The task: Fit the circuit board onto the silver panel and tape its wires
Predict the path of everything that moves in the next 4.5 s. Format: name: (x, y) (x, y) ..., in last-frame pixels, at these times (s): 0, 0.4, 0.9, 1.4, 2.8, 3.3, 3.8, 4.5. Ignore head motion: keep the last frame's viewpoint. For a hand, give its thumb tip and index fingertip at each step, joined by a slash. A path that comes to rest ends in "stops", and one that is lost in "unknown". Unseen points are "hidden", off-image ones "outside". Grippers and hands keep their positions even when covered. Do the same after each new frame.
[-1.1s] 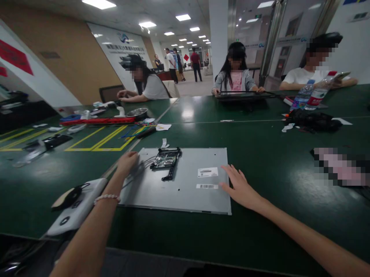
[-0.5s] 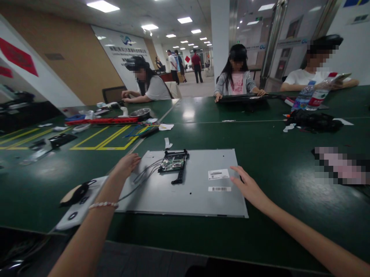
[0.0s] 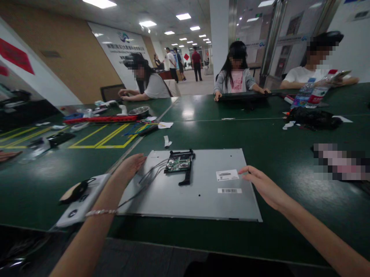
silver metal panel: (193, 182) (201, 183) (204, 184) (215, 185) (247, 185) (252, 185) stops
circuit board in black bracket with wires: (179, 163) (186, 165) (190, 166) (199, 166) (228, 165) (231, 165) (231, 164) (240, 169)
left hand: (142, 156)/(145, 155) (149, 156)/(150, 156) (149, 157)/(151, 155) (160, 159)/(160, 156) (191, 158)/(191, 155) (201, 161)/(198, 152) (221, 176)/(225, 149) (232, 184)/(232, 152)
right hand: (244, 176)/(240, 176) (260, 185)/(260, 182) (269, 170)/(266, 163) (281, 178)/(282, 162) (324, 171)/(319, 165) unknown

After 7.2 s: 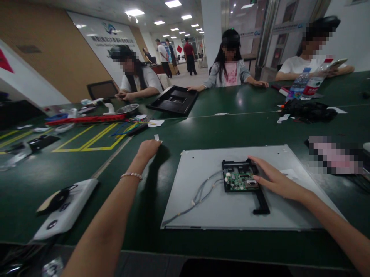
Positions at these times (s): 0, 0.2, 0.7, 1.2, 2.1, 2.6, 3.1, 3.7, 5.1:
short white tape piece: (160, 142) (164, 141) hidden hidden hidden (229, 160) stops
long white tape strip: (157, 138) (157, 138) (157, 138) (157, 138) (157, 138) (157, 138) (155, 143) (192, 168) (211, 186)
left hand: (158, 146)/(158, 147) (165, 144)/(165, 146) (220, 152)/(222, 151) (229, 160)/(228, 163) (231, 163)/(231, 162) unknown
right hand: (254, 178)/(248, 158) (255, 177)/(248, 158) (255, 176)/(249, 157) (254, 176)/(248, 157) (254, 178)/(248, 158) (257, 175)/(251, 155) (257, 173)/(252, 155) (257, 174)/(252, 155) (254, 186)/(243, 169)

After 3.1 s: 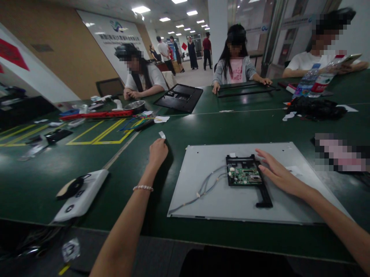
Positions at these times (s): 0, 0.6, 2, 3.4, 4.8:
long white tape strip: (162, 135) (197, 158) (215, 178) stops
left hand: (169, 140)/(172, 138) (198, 176)/(201, 165) (214, 186)/(214, 175) (215, 187)/(214, 176) (189, 185)/(180, 172)
right hand: (260, 168)/(256, 150) (261, 169)/(256, 150) (256, 180)/(246, 163) (229, 220)/(219, 194) (332, 181)/(321, 169)

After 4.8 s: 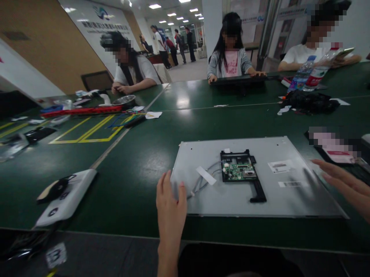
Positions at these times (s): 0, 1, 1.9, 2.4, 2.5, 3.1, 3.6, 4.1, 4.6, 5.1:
silver metal panel: (243, 175) (236, 175) (204, 172) (202, 172) (200, 171) (179, 165) (169, 164) (168, 163) stops
circuit board in black bracket with wires: (238, 168) (230, 168) (198, 165) (197, 165) (195, 164) (173, 160) (162, 158) (160, 158) (159, 158) (152, 145)
short white tape piece: (227, 151) (220, 151) (193, 149) (192, 149) (190, 148) (171, 146) (162, 145) (161, 144) (160, 142) (155, 133)
long white tape strip: (206, 175) (199, 176) (168, 170) (168, 172) (166, 172) (145, 166) (134, 165) (134, 164) (131, 162) (128, 154)
left hand: (181, 184)/(172, 170) (166, 189)/(158, 175) (140, 184)/(131, 176) (137, 186)/(124, 180) (136, 186)/(121, 180) (137, 185)/(119, 182) (140, 186)/(125, 179) (142, 185)/(131, 179) (167, 169)/(163, 158) (160, 154)/(156, 145)
right hand: (323, 175)/(313, 163) (325, 169)/(305, 163) (257, 215)/(246, 182) (252, 208)/(243, 178) (249, 207)/(241, 177) (217, 200)/(213, 173) (203, 196)/(200, 171) (200, 196)/(198, 173) stops

